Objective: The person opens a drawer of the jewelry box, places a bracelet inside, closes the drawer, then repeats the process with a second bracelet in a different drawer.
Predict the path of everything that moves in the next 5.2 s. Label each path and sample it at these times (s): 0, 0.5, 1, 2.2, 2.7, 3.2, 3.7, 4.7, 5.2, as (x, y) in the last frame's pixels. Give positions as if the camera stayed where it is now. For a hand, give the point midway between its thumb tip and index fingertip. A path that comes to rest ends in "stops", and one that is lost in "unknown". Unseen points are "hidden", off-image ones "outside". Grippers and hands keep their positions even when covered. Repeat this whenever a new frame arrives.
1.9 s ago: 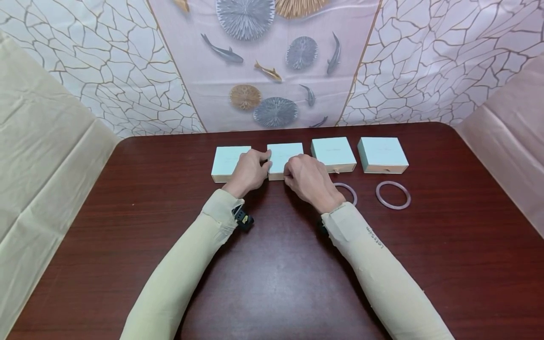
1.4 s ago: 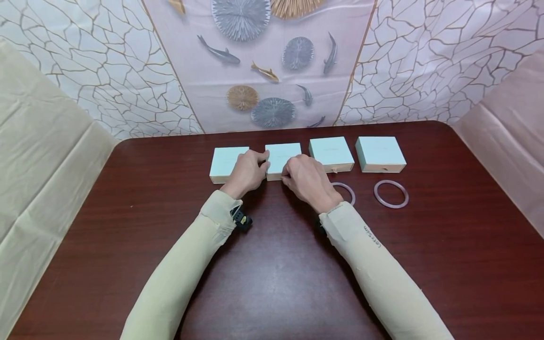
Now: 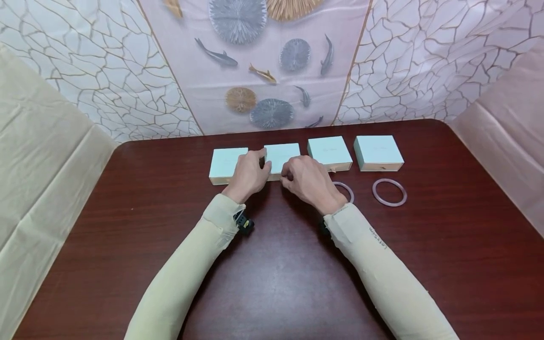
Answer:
left hand: (276, 155) (281, 147) (301, 147) (318, 156) (323, 160) (322, 160) (320, 159) (322, 162) (324, 164)
right hand: (289, 179) (298, 178) (313, 177) (340, 172) (341, 174) (342, 174) (342, 172) (343, 177) (343, 177)

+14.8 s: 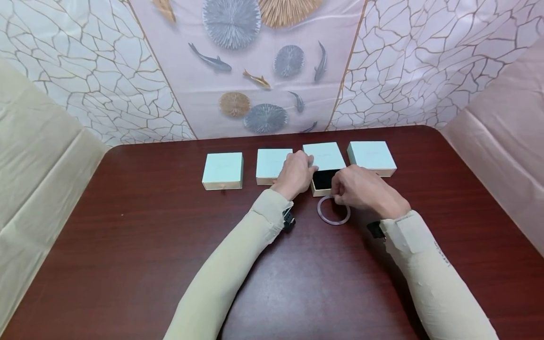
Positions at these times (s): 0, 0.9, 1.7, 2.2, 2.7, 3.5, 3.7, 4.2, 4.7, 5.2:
right hand: (343, 197) (343, 198) (344, 200) (345, 201) (343, 200) (344, 211) (344, 215) (339, 224) (339, 228) (343, 227)

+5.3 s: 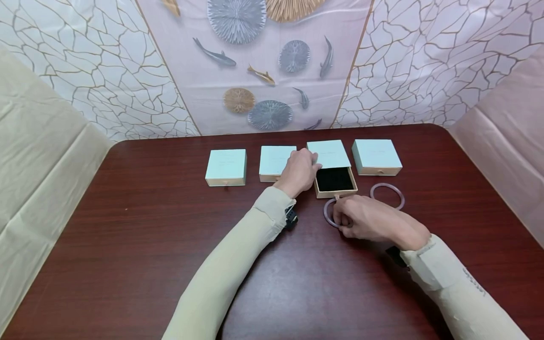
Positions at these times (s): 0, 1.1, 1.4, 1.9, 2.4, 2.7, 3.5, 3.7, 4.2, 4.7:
pale purple bangle bracelet: (340, 212) (339, 212) (339, 212) (339, 212) (338, 211) (339, 209) (339, 204) (339, 201) (339, 196) (337, 192)
right hand: (347, 226) (348, 227) (347, 227) (347, 226) (347, 226) (347, 224) (347, 218) (347, 215) (347, 211) (345, 206)

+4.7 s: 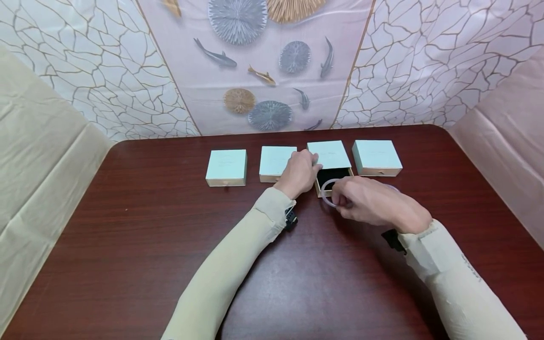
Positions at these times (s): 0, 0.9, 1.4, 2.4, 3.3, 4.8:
pale purple bangle bracelet: (337, 193) (337, 189) (337, 188) (336, 186) (335, 184) (334, 179)
right hand: (345, 207) (346, 203) (344, 202) (345, 199) (341, 195) (341, 190)

